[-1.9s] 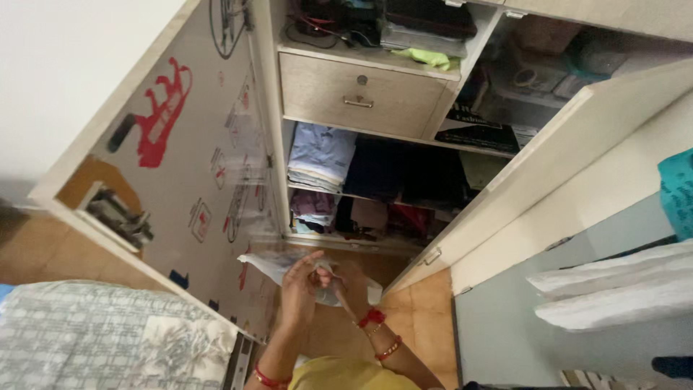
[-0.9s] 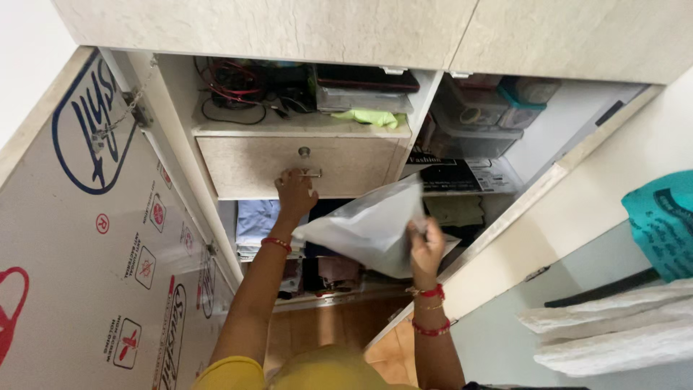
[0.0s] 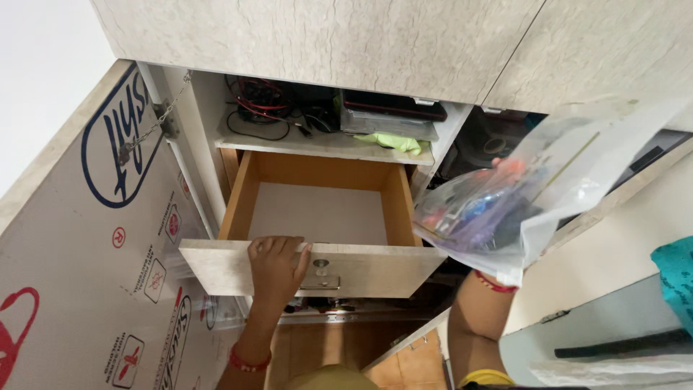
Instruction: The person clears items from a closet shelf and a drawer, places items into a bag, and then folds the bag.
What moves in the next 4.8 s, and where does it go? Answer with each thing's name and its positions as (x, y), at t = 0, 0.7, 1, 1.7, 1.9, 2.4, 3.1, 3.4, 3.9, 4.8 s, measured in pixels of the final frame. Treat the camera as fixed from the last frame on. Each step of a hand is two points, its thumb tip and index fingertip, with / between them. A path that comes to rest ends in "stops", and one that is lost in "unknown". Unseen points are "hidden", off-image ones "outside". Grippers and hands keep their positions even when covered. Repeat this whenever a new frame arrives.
clear plastic bag of small items: (520, 195) (429, 197) (336, 199) (377, 221) (381, 221) (385, 226) (328, 178) (317, 144) (313, 167) (312, 108)
wooden drawer with metal handle: (317, 230) (328, 238) (326, 234) (325, 236) (325, 234) (328, 233) (334, 262) stops
left hand: (308, 247)/(300, 240) (311, 265)/(310, 264) (306, 264)/(302, 257) (302, 263)/(300, 256) (301, 262)/(300, 256) (304, 263)/(303, 258) (327, 231)/(309, 195) (331, 253)/(314, 200) (309, 242)/(290, 220) (308, 247)/(287, 226)
right hand: (529, 179)/(526, 162) (475, 161)/(471, 147) (366, 156)/(356, 151) (380, 192)/(372, 189) (375, 194)/(368, 190) (373, 207)/(373, 205) (326, 157)/(331, 147) (317, 110)/(312, 107) (314, 147)/(309, 143) (325, 90)/(323, 84)

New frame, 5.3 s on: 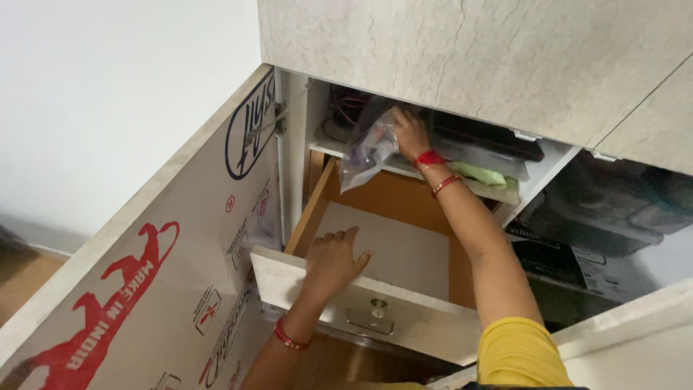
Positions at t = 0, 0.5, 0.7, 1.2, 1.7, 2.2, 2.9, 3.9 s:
clear plastic bag of small items: (368, 146) (380, 146) (379, 135) (383, 149) (456, 229) hidden hidden hidden
left hand: (370, 254)/(353, 228) (367, 265)/(353, 236) (364, 268)/(349, 240) (359, 272)/(345, 250) (343, 318)/(346, 304) outside outside unknown
right hand: (397, 128)/(394, 122) (385, 179)/(390, 145) (394, 147)/(399, 120) (391, 180)/(398, 145) (406, 314)/(401, 254) outside outside outside

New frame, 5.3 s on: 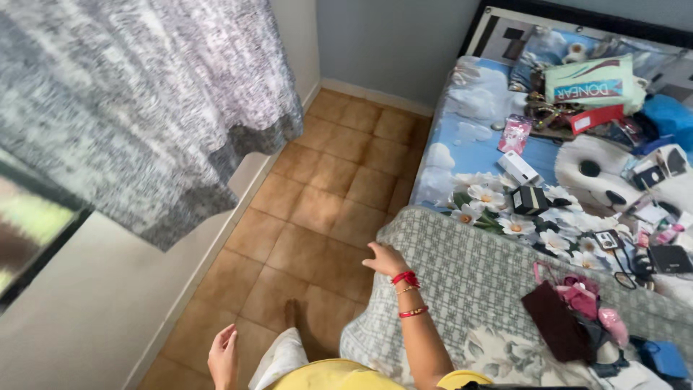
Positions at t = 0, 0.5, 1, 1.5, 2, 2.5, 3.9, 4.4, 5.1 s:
light green Donear shopping bag: (590, 85) (590, 85) (590, 85) (590, 85) (590, 85) (582, 70) (495, 74) (487, 76) (478, 73)
left hand: (235, 327)/(232, 320) (284, 165)/(284, 161) (373, 120)/(376, 118) (396, 54)/(397, 54) (461, 48)/(464, 47) (466, 47)/(469, 46) (480, 52)/(473, 52) (473, 53)/(480, 53) (472, 55)/(474, 58)
right hand: (363, 265)/(368, 247) (415, 247)/(434, 251) (435, 150)/(451, 155) (443, 98)/(453, 107) (530, 71)/(526, 73) (583, 69)/(584, 84) (493, 87)/(488, 90) (485, 85)/(486, 87) (475, 83)/(475, 84)

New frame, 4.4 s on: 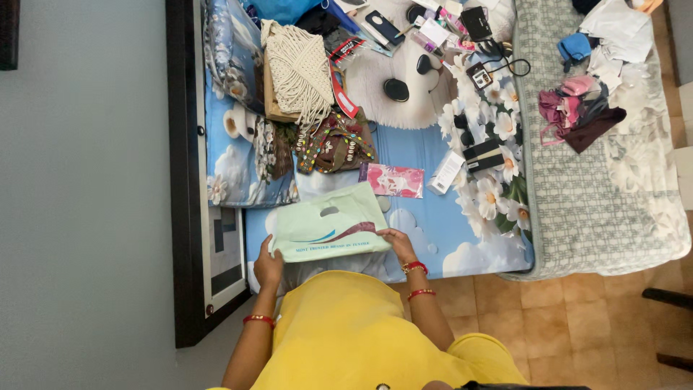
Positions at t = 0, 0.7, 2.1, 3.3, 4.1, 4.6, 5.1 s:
light green Donear shopping bag: (329, 224) (327, 239) (336, 255) (292, 257) (311, 241) (314, 239) (322, 237)
left hand: (279, 253)/(268, 238) (294, 256)/(292, 250) (295, 236)/(292, 228) (257, 278)/(224, 279) (297, 231)/(312, 223) (314, 230)/(325, 221) (319, 232)/(325, 223)
right hand: (379, 233)/(373, 228) (372, 248)/(370, 246) (354, 233)/(359, 221) (311, 280)/(310, 265) (311, 249)/(315, 227) (330, 241)/(330, 240) (345, 231)/(346, 230)

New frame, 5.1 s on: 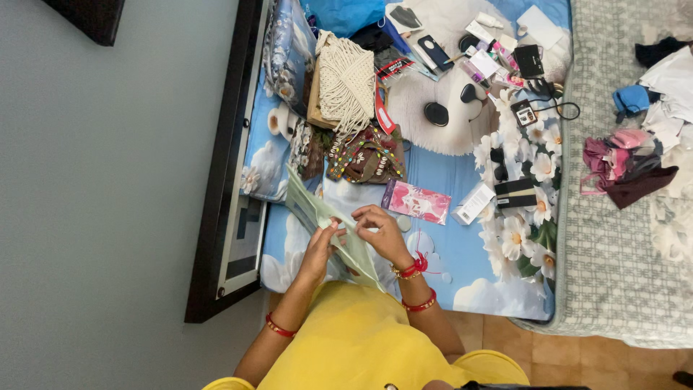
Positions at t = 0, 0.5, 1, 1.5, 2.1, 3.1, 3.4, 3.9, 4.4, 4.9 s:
light green Donear shopping bag: (334, 231) (355, 219) (363, 216) (342, 214) (321, 175) (306, 229) (303, 232) (330, 275) (327, 275) (321, 274)
red and white envelope: (383, 113) (383, 113) (383, 113) (383, 113) (376, 74) (324, 235) (323, 215) (321, 232) (329, 232) (391, 259)
left hand: (332, 226)/(338, 219) (327, 234)/(324, 220) (333, 232)/(327, 214) (321, 208)/(315, 197) (312, 195)/(307, 172) (316, 236)/(304, 209) (277, 256)/(269, 238) (291, 294)/(278, 271) (344, 256)/(342, 253) (327, 237)/(320, 236)
right hand: (358, 229)/(359, 229) (408, 207)/(410, 208) (430, 208)/(432, 207) (371, 134)/(375, 128) (379, 108)/(385, 102) (327, 240)/(331, 229) (350, 235)/(353, 232) (360, 252)/(360, 244) (365, 254)/(361, 246) (409, 259)/(402, 254)

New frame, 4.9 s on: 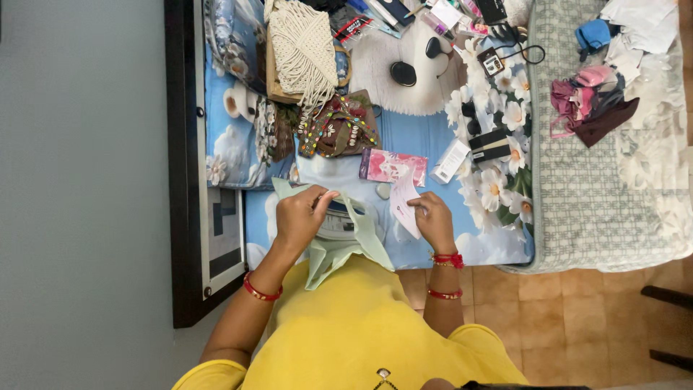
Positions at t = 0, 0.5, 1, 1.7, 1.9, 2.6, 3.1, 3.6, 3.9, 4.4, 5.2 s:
light green Donear shopping bag: (336, 231) (324, 226) (320, 232) (307, 227) (309, 224) (314, 215) (330, 224) (358, 209) (336, 215) (331, 215) (343, 202)
red and white envelope: (405, 203) (405, 199) (423, 231) (409, 213) (395, 209) (405, 189) (394, 186) stops
left hand: (336, 193)/(328, 193) (334, 198)/(324, 201) (332, 194)/(325, 190) (321, 270)/(327, 248) (294, 279)/(302, 250) (316, 175)/(310, 184) (344, 195)/(347, 190) (361, 227)/(355, 200) (358, 230)/(352, 205) (334, 217)/(330, 200) (354, 213)/(349, 195)
right hand: (418, 207)/(411, 203) (451, 222)/(449, 212) (477, 240)/(480, 209) (422, 207)/(424, 203) (417, 208)/(419, 202) (434, 201)/(436, 195) (348, 221)/(340, 217) (373, 234)/(373, 225) (349, 209)/(348, 207) (334, 203)/(339, 206) (373, 201)/(373, 205)

